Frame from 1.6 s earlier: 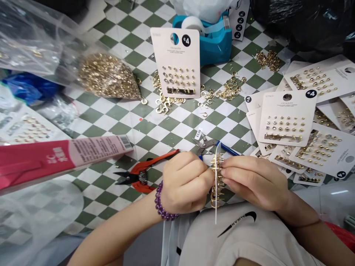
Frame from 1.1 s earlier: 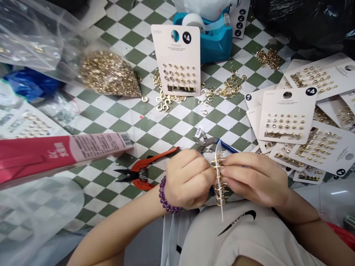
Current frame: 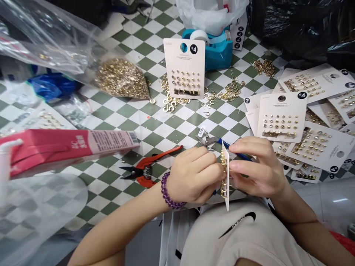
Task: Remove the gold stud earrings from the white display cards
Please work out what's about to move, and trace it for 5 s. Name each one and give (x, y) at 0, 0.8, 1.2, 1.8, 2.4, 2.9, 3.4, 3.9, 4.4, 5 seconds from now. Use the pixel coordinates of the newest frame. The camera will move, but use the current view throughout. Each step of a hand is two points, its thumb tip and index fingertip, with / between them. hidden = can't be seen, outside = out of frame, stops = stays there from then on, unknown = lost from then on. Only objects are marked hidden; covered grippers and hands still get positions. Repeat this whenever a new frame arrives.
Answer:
white earring display card: (226, 176) outside (336, 113) stops
blue-handled pliers: (215, 142) (215, 142) (215, 142) (215, 142) (222, 148) (223, 149) (209, 147) (237, 143) (237, 134) (253, 141)
left hand: (220, 171)/(216, 179) (218, 154)/(220, 156) (206, 143)/(206, 144) (190, 132)/(190, 134) (189, 129)/(187, 131) (225, 190)/(218, 183) (232, 235)/(233, 225) (228, 215)/(226, 213) (228, 214)/(228, 213) (227, 210)/(228, 210)
right hand: (232, 171)/(228, 166) (341, 176)/(310, 164) (235, 182)/(240, 155) (209, 185)/(221, 147) (233, 181)/(231, 151) (221, 182)/(235, 147) (196, 178)/(208, 140) (238, 167)/(238, 138) (236, 159)/(234, 128) (240, 163)/(236, 137)

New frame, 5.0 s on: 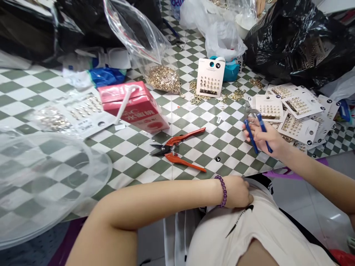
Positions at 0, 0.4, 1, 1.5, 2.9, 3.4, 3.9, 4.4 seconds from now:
blue-handled pliers: (256, 127) (249, 121) (239, 122) (240, 121) (239, 124) (234, 134) (196, 182) (157, 161)
small white label: (219, 120) (219, 120) (219, 120) (219, 120) (219, 120) (216, 128) (164, 188) (141, 169)
right hand: (252, 135)/(245, 121) (259, 127)/(244, 108) (248, 128)/(237, 113) (248, 127)/(238, 114) (246, 130)/(239, 113) (243, 138)/(231, 123) (210, 183)/(185, 169) (168, 152)/(158, 150)

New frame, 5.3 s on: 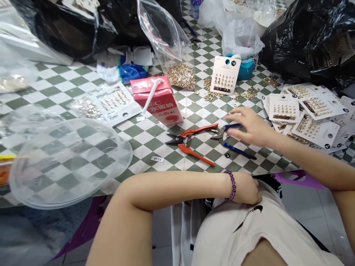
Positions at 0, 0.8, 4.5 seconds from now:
white earring display card: (225, 75) (221, 80) (229, 83)
left hand: (248, 196)/(250, 197) (247, 194)/(246, 194) (229, 94)/(214, 81)
right hand: (228, 127)/(225, 114) (225, 88)/(227, 86) (242, 84)/(235, 84)

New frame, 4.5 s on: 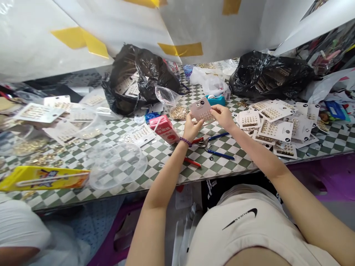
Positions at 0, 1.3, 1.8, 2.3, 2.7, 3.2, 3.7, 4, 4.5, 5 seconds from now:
white earring display card: (201, 111) (304, 98) (300, 102) (297, 105) (294, 107) stops
white earring display card: hidden hidden hidden hidden (277, 63) (241, 84) (201, 114) (209, 123) (211, 122) (208, 114)
left hand: (204, 117)/(196, 112) (205, 126)/(208, 126) (207, 130)/(210, 131) (207, 131)/(210, 131) (208, 131)/(210, 132) (220, 127)/(225, 127) (198, 123)/(200, 117) (203, 127)/(205, 121) (207, 129)/(207, 124) (208, 127)/(205, 118)
right hand: (210, 109)/(208, 110) (313, 94)/(303, 97) (268, 83)/(267, 82) (269, 77)/(272, 75) (294, 51)/(291, 56) (261, 71)/(260, 77) (209, 126)/(204, 122) (216, 126)/(216, 125) (215, 133)/(217, 126) (216, 126)/(220, 117)

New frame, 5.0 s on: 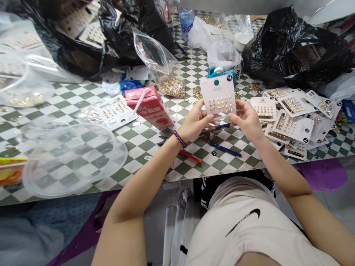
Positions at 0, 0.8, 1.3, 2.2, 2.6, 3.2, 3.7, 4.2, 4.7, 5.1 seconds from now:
white earring display card: (219, 95) (183, 74) (184, 76) (178, 74) (179, 74) (182, 79) (191, 78) (205, 77) (205, 82) (207, 83)
left hand: (217, 115)/(212, 100) (194, 95)/(182, 85) (194, 97)/(184, 87) (191, 96)/(179, 83) (190, 97)/(180, 87) (190, 99)/(181, 89) (200, 99)/(189, 87) (199, 101)/(191, 81) (199, 100)/(192, 83) (202, 103)/(197, 86)
right hand: (228, 114)/(231, 102) (208, 97)/(208, 99) (210, 99)/(207, 100) (206, 100)/(203, 100) (208, 94)/(203, 96) (215, 93)/(215, 94) (208, 99)/(203, 95) (204, 103)/(204, 101) stops

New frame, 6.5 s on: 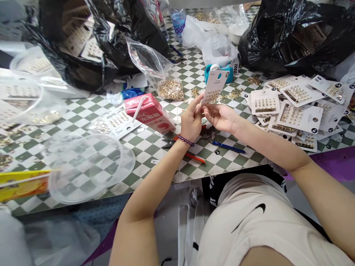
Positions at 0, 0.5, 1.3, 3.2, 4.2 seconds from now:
white earring display card: (215, 87) (213, 90) (211, 85) (219, 108) (231, 116)
left hand: (204, 107)/(205, 95) (197, 104)/(200, 99) (197, 99)/(198, 95) (214, 112)/(215, 119) (217, 117)/(217, 125)
right hand: (207, 104)/(204, 102) (208, 106)/(203, 104) (218, 87)/(219, 84) (244, 120)/(241, 113) (222, 122)/(224, 124)

